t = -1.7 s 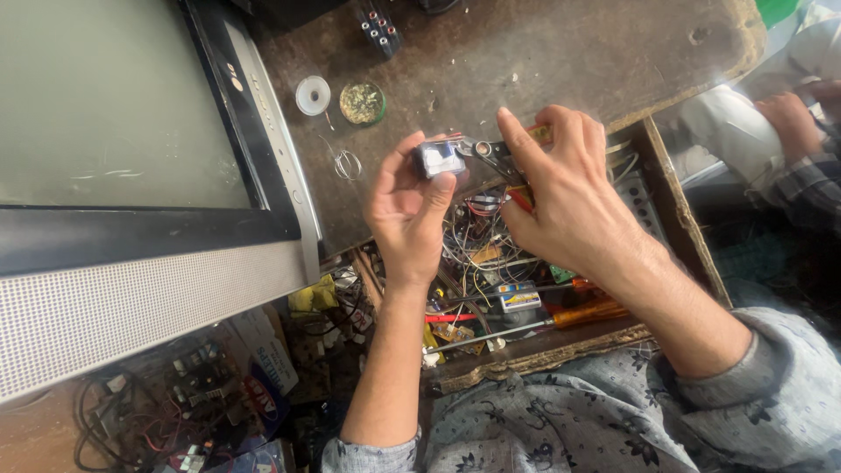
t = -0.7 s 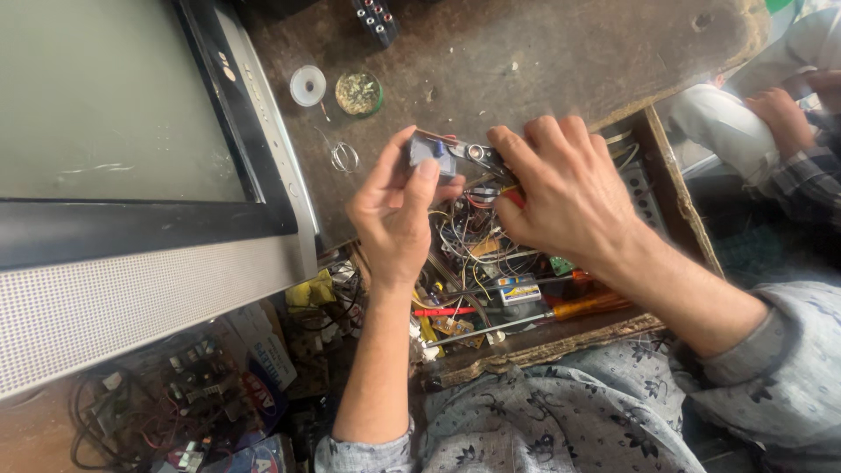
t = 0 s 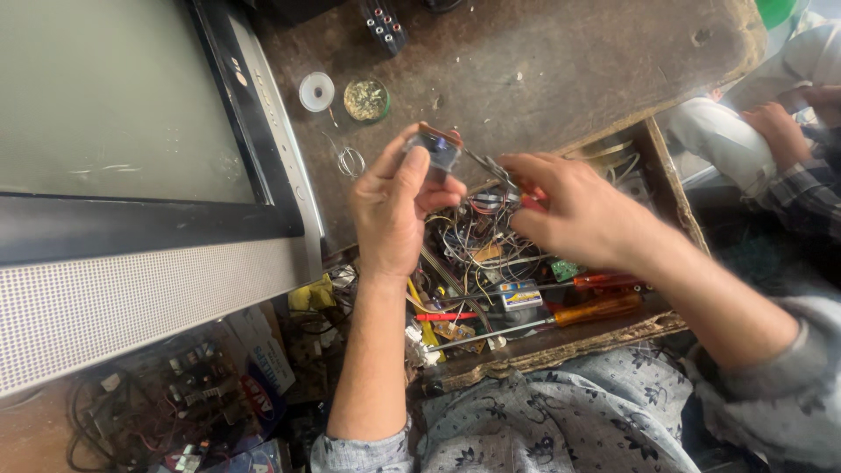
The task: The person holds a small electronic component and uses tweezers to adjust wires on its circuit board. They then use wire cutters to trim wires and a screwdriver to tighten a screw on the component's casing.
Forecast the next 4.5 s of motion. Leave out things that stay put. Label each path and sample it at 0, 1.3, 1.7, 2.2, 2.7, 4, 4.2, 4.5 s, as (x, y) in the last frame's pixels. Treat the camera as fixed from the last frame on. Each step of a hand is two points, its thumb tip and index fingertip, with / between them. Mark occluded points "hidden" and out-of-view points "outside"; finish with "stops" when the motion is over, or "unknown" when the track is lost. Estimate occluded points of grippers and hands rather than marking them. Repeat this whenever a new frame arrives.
small black electronic component with circuit board: (435, 148) (448, 173) (437, 169) (431, 164) (430, 162) (438, 173) (438, 173) (427, 168)
wire cutters with red and yellow handles: (506, 177) (504, 180) (498, 178) (493, 174) (494, 171) (548, 153) (524, 185) (524, 198)
left hand: (418, 153)/(425, 121) (456, 193)/(431, 157) (449, 185)/(418, 150) (444, 171)/(419, 140) (444, 170)/(419, 141) (442, 180)/(446, 163) (442, 180)/(446, 163) (430, 173)/(437, 158)
right hand: (521, 214)/(503, 156) (508, 213)/(507, 134) (499, 214)/(497, 128) (494, 210)/(495, 120) (495, 211)/(496, 122) (538, 186)/(530, 146) (527, 218)/(531, 146) (526, 237)/(522, 180)

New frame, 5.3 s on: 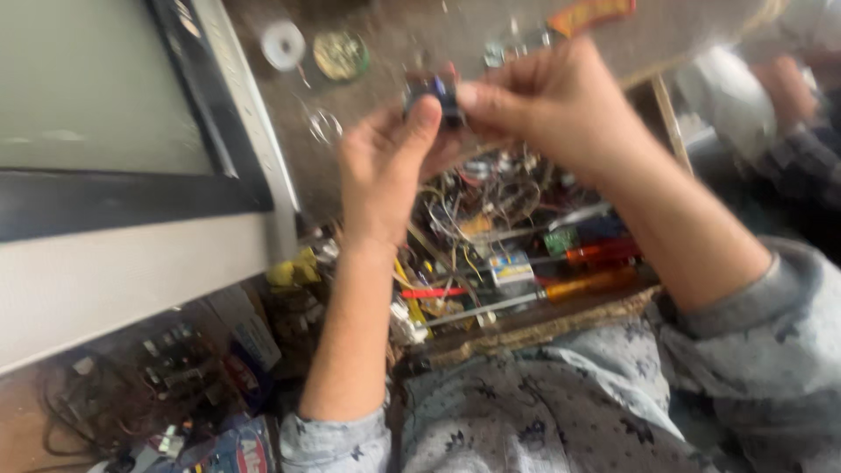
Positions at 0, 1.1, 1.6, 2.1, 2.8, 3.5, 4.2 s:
small black electronic component with circuit board: (436, 101) hidden hidden hidden (414, 116) stops
long screwdriver with red handle: (536, 260) (536, 260) (536, 260) (536, 260) (552, 267) (576, 236) (570, 220)

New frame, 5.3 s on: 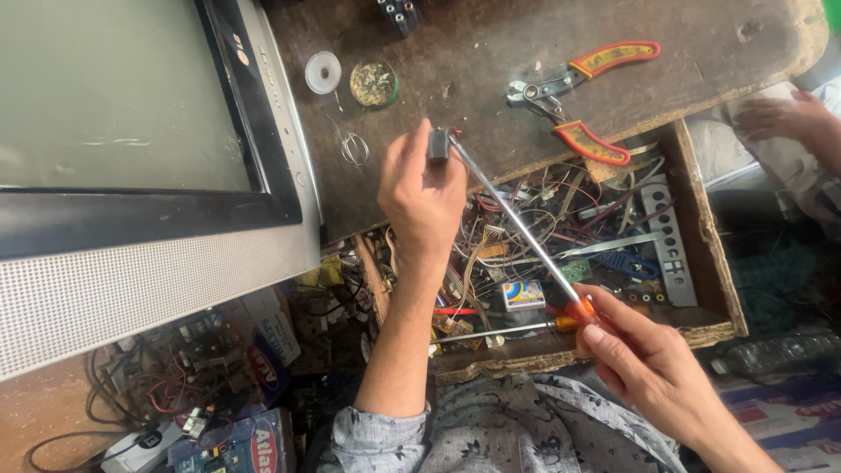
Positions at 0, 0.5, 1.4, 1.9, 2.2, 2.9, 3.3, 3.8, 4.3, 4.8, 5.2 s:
small black electronic component with circuit board: (440, 145) (438, 139) (441, 136) (441, 127) (445, 137) (439, 156) stops
long screwdriver with red handle: (548, 264) (546, 264) (578, 249) (590, 238) (578, 262) (598, 259) (589, 272) (579, 273) (577, 274) (587, 267) (545, 285)
left hand: (449, 150)/(425, 121) (450, 141)/(428, 129) (452, 143)/(427, 122) (442, 126)/(435, 117) (434, 123)/(421, 118) (454, 170)/(431, 137) (455, 174)/(433, 138) (456, 172)/(434, 136) (455, 167)/(432, 135) (457, 167)/(434, 137) (453, 168)/(420, 135)
right hand: (584, 329)/(570, 292) (588, 329)/(570, 293) (637, 298)/(608, 284) (637, 296)/(631, 249) (622, 330)/(617, 281) (651, 314)/(637, 279) (642, 334)/(627, 301) (630, 342)/(623, 286) (622, 334)/(606, 296) (635, 319)/(619, 295) (578, 350)/(569, 318)

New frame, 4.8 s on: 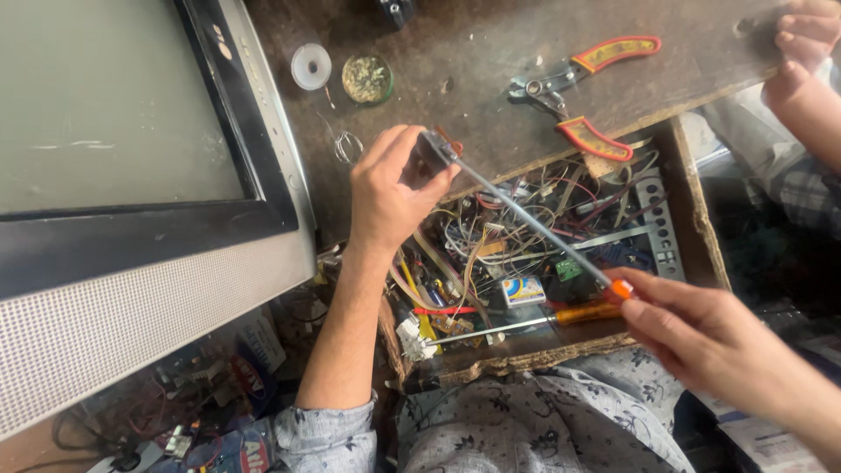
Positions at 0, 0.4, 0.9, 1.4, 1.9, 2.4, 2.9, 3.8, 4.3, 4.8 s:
long screwdriver with red handle: (582, 260) (543, 279) (587, 269) (587, 262) (538, 284) (595, 254) (577, 259) (580, 265) (562, 270) (549, 265)
right hand: (629, 309)/(610, 285) (577, 342)/(565, 310) (637, 329)/(626, 296) (636, 324)/(622, 294) (574, 352)/(554, 316) (653, 325)/(639, 281) (634, 313)/(614, 278) (636, 323)/(610, 277) (611, 338)/(588, 278) (587, 328)/(568, 270)

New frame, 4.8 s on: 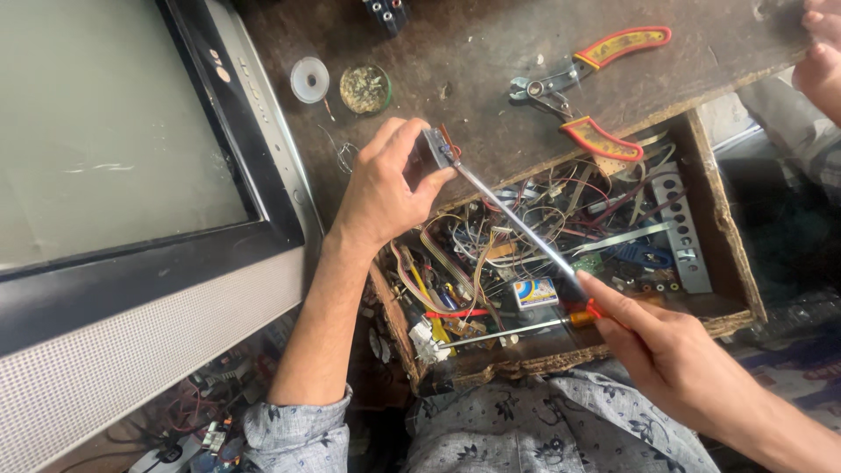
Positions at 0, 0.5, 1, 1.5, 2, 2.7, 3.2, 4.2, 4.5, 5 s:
small black electronic component with circuit board: (434, 150) (429, 149) (430, 143) (445, 148) (462, 148) (465, 142) (468, 140) (465, 153) (452, 150) (450, 142)
long screwdriver with red handle: (562, 265) (527, 278) (559, 257) (552, 275) stops
left hand: (451, 172)/(432, 135) (452, 171)/(427, 133) (459, 161)/(427, 127) (469, 173)/(434, 126) (477, 177)/(450, 126) (478, 173)/(453, 130) (478, 169)/(459, 123) (482, 174)/(460, 126) (466, 175)/(445, 122) (450, 170)/(445, 95)
right hand: (603, 332)/(582, 272) (552, 342)/(542, 290) (580, 340)/(574, 290) (576, 265)/(581, 241) (489, 151)/(492, 136) (494, 160)/(511, 147) (503, 164)/(510, 149) unknown

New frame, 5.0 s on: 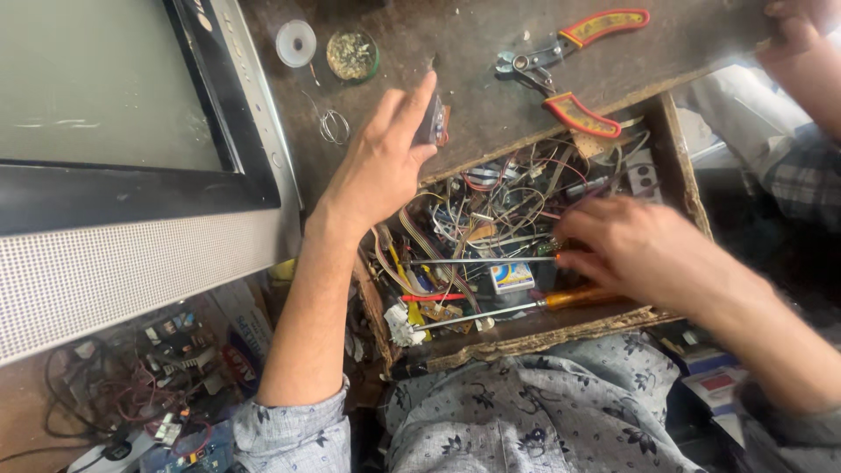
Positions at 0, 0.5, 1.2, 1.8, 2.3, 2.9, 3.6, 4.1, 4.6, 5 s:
small black electronic component with circuit board: (434, 122) (436, 147) (422, 147) (428, 162) (416, 158) (410, 153) (416, 138) (413, 138) (414, 138) (411, 124)
wire cutters with red and yellow handles: (560, 68) (560, 68) (560, 68) (560, 68) (560, 68) (543, 77) (512, 164) (500, 161) (497, 167) (488, 173)
left hand: (432, 151)/(431, 72) (452, 176)/(430, 117) (439, 164)/(403, 120) (450, 179)/(413, 145) (434, 181)/(401, 147) (410, 173)/(398, 136) (406, 155)/(400, 117) (414, 160)/(398, 121) (420, 158)/(405, 122) (415, 153)/(398, 118)
right hand: (568, 257)/(570, 229) (515, 213)/(507, 204) (493, 189)/(477, 191) (461, 165)/(446, 168) (469, 188)/(457, 177) (553, 152)/(546, 18) (508, 217)/(530, 98) (495, 221)/(512, 102) (495, 216)/(504, 128) (495, 205)/(509, 129)

